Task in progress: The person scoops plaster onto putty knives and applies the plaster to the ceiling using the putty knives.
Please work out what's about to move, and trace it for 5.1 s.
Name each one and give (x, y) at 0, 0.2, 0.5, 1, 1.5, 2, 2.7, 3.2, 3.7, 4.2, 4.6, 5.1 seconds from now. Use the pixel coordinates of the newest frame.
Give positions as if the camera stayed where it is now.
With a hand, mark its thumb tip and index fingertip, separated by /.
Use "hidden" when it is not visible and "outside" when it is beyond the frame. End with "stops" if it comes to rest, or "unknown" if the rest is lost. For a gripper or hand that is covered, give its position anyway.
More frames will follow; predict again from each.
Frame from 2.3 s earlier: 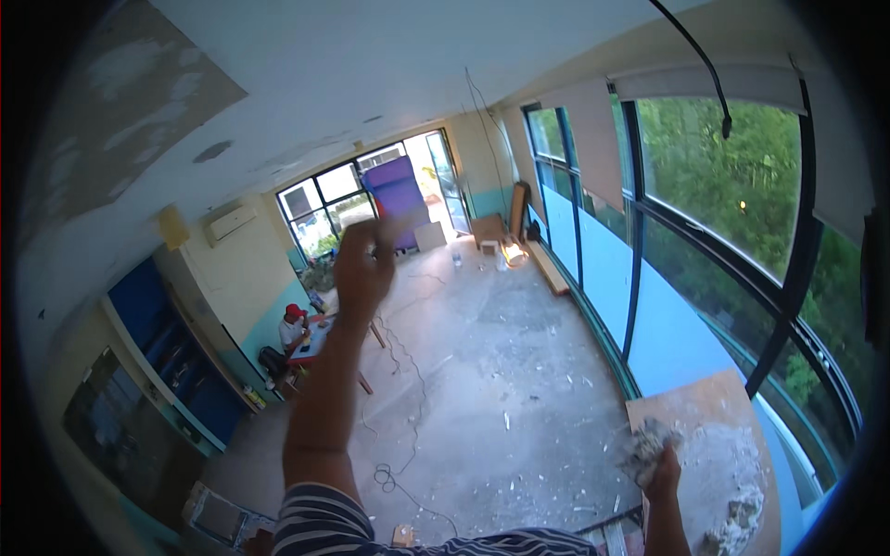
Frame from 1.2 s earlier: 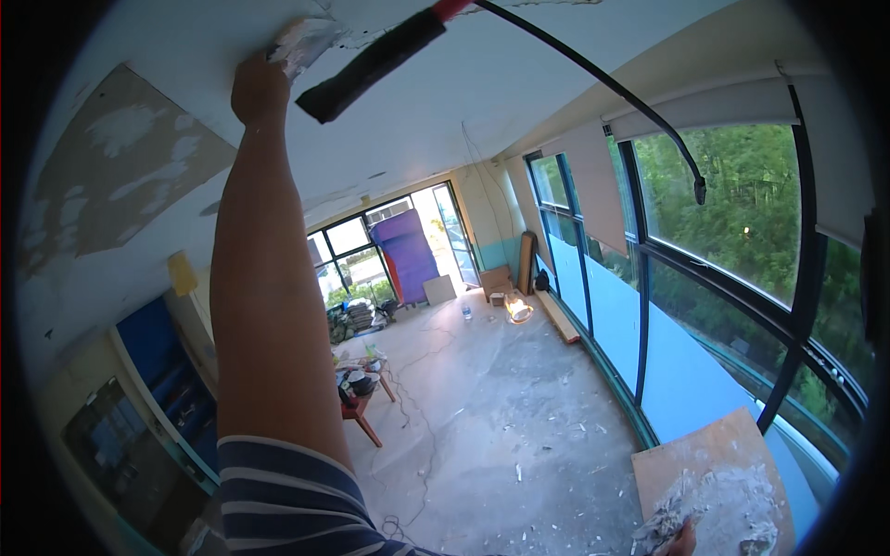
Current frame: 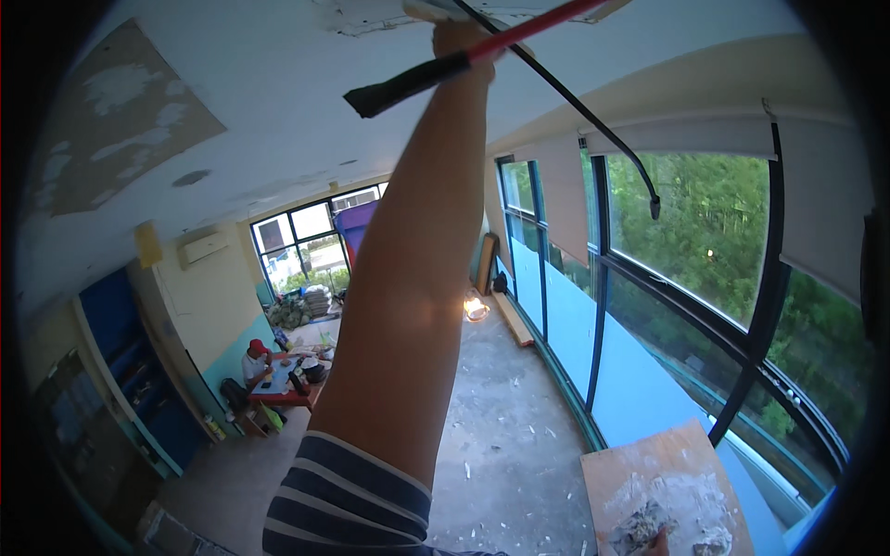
wide putty knife with wooden handle: (448, 14) (545, 166) (546, 404) (514, 478) (501, 341) (381, 52) (442, 6) (328, 5) (457, 320) (515, 482) (505, 431) (316, 143)
plaster-covered putty knife: (641, 528) (626, 521) (607, 513) (596, 494) (642, 484) (687, 526) (691, 523) (676, 512) (622, 474) (584, 477) (576, 485) (631, 513)
left hand: (491, 52)/(470, 33) (552, 165)/(543, 154) (539, 382)/(545, 384) (516, 467)/(519, 455) (502, 357)/(493, 341) (390, 71)/(383, 58) outside (329, 1)/outside (447, 322)/(427, 293) (507, 481)/(503, 460) (488, 443)/(482, 427) (315, 162)/(292, 155)
right hand: (667, 526)/(653, 524) (651, 520)/(632, 508) (629, 503)/(609, 498) (617, 491)/(600, 480) (664, 483)/(649, 471) (678, 548)/(691, 534) (706, 536)/(698, 531) (672, 535)/(683, 518) (655, 469)/(638, 455) (607, 471)/(600, 457) (604, 479)/(598, 467) (660, 508)/(644, 499)

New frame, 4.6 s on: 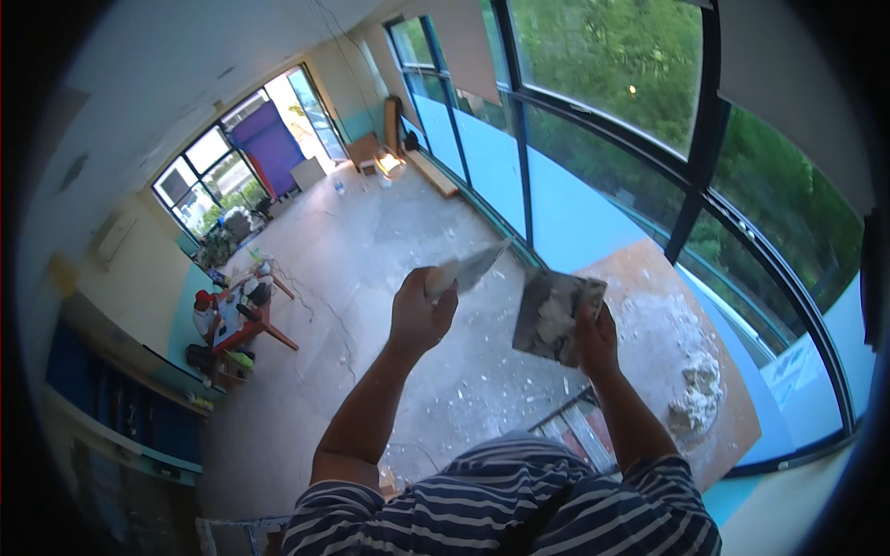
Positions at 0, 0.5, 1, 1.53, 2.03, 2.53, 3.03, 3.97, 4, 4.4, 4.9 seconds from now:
wide putty knife with wooden handle: (466, 270) (184, 30) hidden hidden hidden (436, 274) (494, 344) (463, 368) (462, 370) (435, 318) (478, 361)
plaster-covered putty knife: (558, 317) (616, 344) (638, 348) (646, 350) (604, 339) (563, 298) (551, 304) (522, 350) (524, 350) (538, 330) (528, 336)
left hand: (452, 288)/(439, 272) (186, 47)/(161, 56) unknown
right hand: (586, 305)/(574, 294) (645, 336)/(625, 327) (661, 350)/(649, 348) (667, 349)/(654, 343) (632, 327)/(609, 317) (597, 281)/(577, 277) (581, 283)/(565, 280) (539, 318)/(518, 330) (541, 318)/(520, 331) (568, 308)/(552, 308) (559, 310)/(535, 306)

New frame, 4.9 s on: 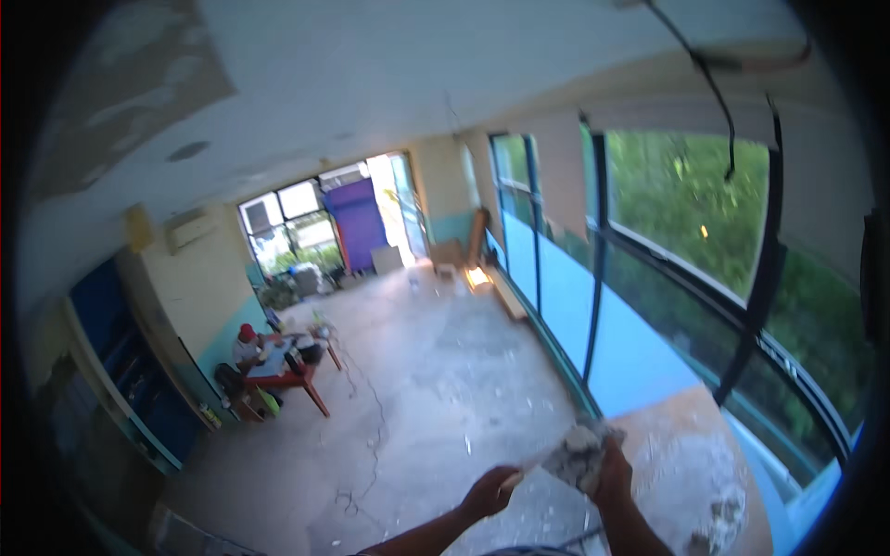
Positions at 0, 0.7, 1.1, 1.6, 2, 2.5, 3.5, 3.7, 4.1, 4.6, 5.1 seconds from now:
wide putty knife with wooden handle: (526, 473) (487, 456) (503, 450) (556, 451) (576, 439) (510, 364) hidden hidden hidden hidden hidden
plaster-covered putty knife: (580, 457) (579, 439) (596, 443) (615, 447) (630, 450) (630, 451) (632, 446) (629, 446) hidden hidden hidden
left hand: (514, 485)/(519, 471) (484, 454)/(470, 442) (501, 447)/(491, 433) (548, 451)/(537, 435) (563, 447)/(554, 433) (503, 375)/(489, 369) unknown
right hand: (612, 437)/(592, 432) (612, 424)/(595, 416) (625, 426)/(611, 417) (630, 445)/(627, 433) (643, 456)/(643, 441) (650, 443)/(634, 435) (658, 437)/(640, 433) (653, 435)/(636, 433) (640, 428)/(622, 426) (616, 431)/(600, 435) (602, 432)/(587, 434)

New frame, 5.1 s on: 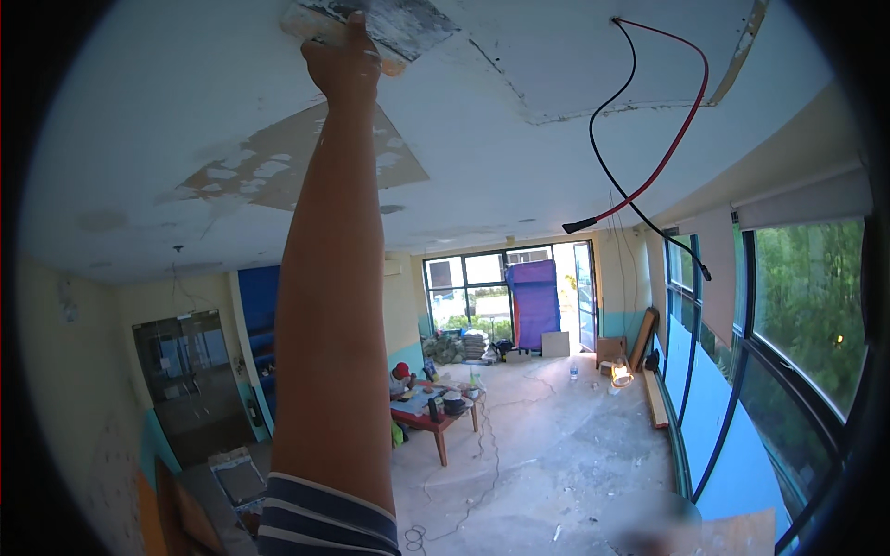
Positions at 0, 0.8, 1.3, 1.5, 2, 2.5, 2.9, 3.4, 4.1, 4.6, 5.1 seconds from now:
wide putty knife with wooden handle: (375, 25) (300, 19) (406, 291) (520, 476) (535, 531) (565, 507) (573, 506) (581, 454) (358, 44) (304, 39) (327, 12)
plaster-covered putty knife: hidden hidden (614, 535) (595, 532) (600, 529) (621, 516) (625, 515) (643, 513) (664, 522) (676, 527) (655, 530)
left hand: (365, 12)/(327, 36) (297, 6)/(250, 7) (394, 270)/(375, 262) (529, 457)/(525, 457) (541, 514)/(539, 516) (554, 507)/(553, 493) (561, 506)/(560, 490) (565, 459)/(561, 450) (349, 38)/(302, 31) (295, 38)/(270, 50) (321, 13)/(281, 3)
right hand: (659, 534)/(646, 533) (650, 537)/(635, 539) (639, 527)/(624, 521) (620, 519)/(602, 517) (627, 519)/(612, 517) (631, 519)/(636, 510) (635, 519)/(639, 510) (671, 512)/(664, 504) (688, 544)/(679, 538) (688, 533)/(674, 527) (685, 527)/(671, 523)

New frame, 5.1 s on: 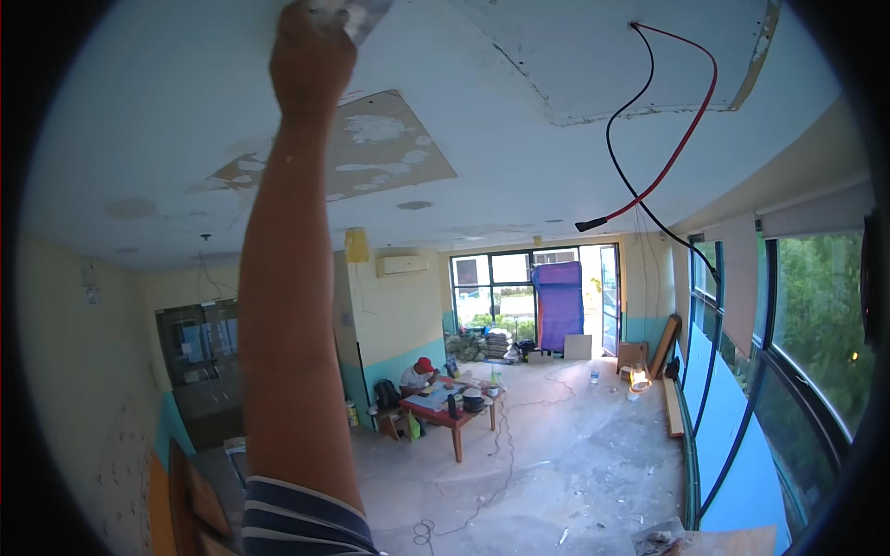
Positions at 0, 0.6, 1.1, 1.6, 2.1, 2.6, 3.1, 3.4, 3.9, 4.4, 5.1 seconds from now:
wide putty knife with wooden handle: (350, 15) (438, 302) (534, 530) (545, 525) outside (598, 525) (579, 201) (553, 139) (570, 115) (608, 115) (578, 117)
plaster-covered putty knife: (658, 539) (627, 531) (588, 538) (631, 521) (637, 524) outside hidden hidden hidden hidden hidden
left hand: (345, 16)/(305, 7) (428, 279)/(414, 273) (546, 515)/(539, 518) (534, 513)/(541, 518) (555, 533)/(570, 549) (586, 507)/(601, 511) (590, 210)/(580, 202) (586, 145)/(574, 139) (585, 121)/(577, 120) (614, 115)/(604, 115) (603, 133)/(591, 131)
right hand: (687, 538)/(674, 534) (648, 526)/(635, 520) (613, 526)/(595, 524) (656, 519)/(647, 513) (622, 542)/(640, 528) outside unknown

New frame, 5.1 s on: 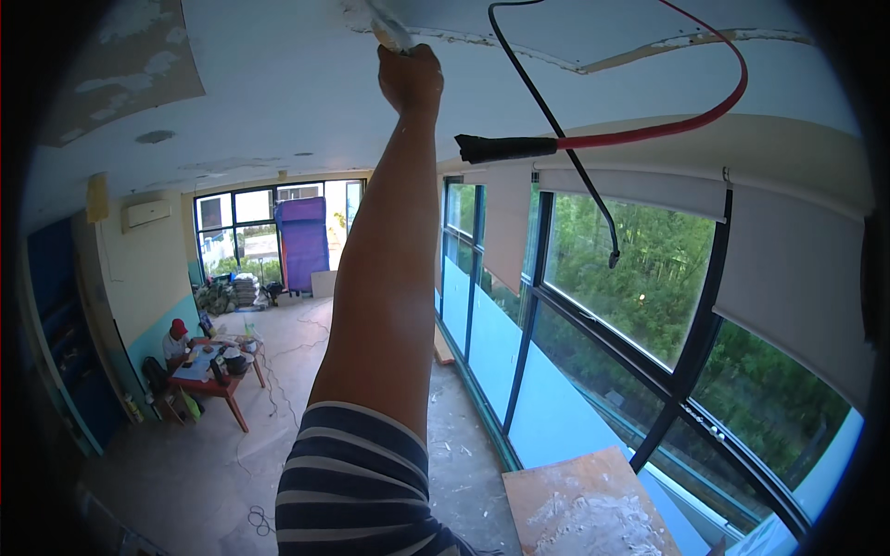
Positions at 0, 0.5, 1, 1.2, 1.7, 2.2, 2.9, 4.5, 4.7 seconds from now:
wide putty knife with wooden handle: (389, 26) (416, 19) (455, 187) (525, 379) (513, 489) (502, 512) (379, 95) (286, 21) (373, 5)
plaster-covered putty knife: hidden hidden (653, 540) (596, 495) (557, 496) (559, 484) (646, 533) (689, 546) (671, 542)
left hand: (414, 50)/(397, 46) (435, 38)/(419, 31) (448, 200)/(440, 185) (508, 395)/(511, 383) (486, 506)/(501, 488) (479, 494)/(503, 503) (386, 99)/(377, 94) (257, 41)/(277, 24) (326, 27)/(348, 11)
right hand: outside outside (669, 541)/(664, 532) (624, 495)/(609, 483) (589, 490)/(573, 484) (557, 506)/(565, 494) (645, 545)/(657, 537) (693, 551)/(704, 532) (671, 551)/(682, 539)

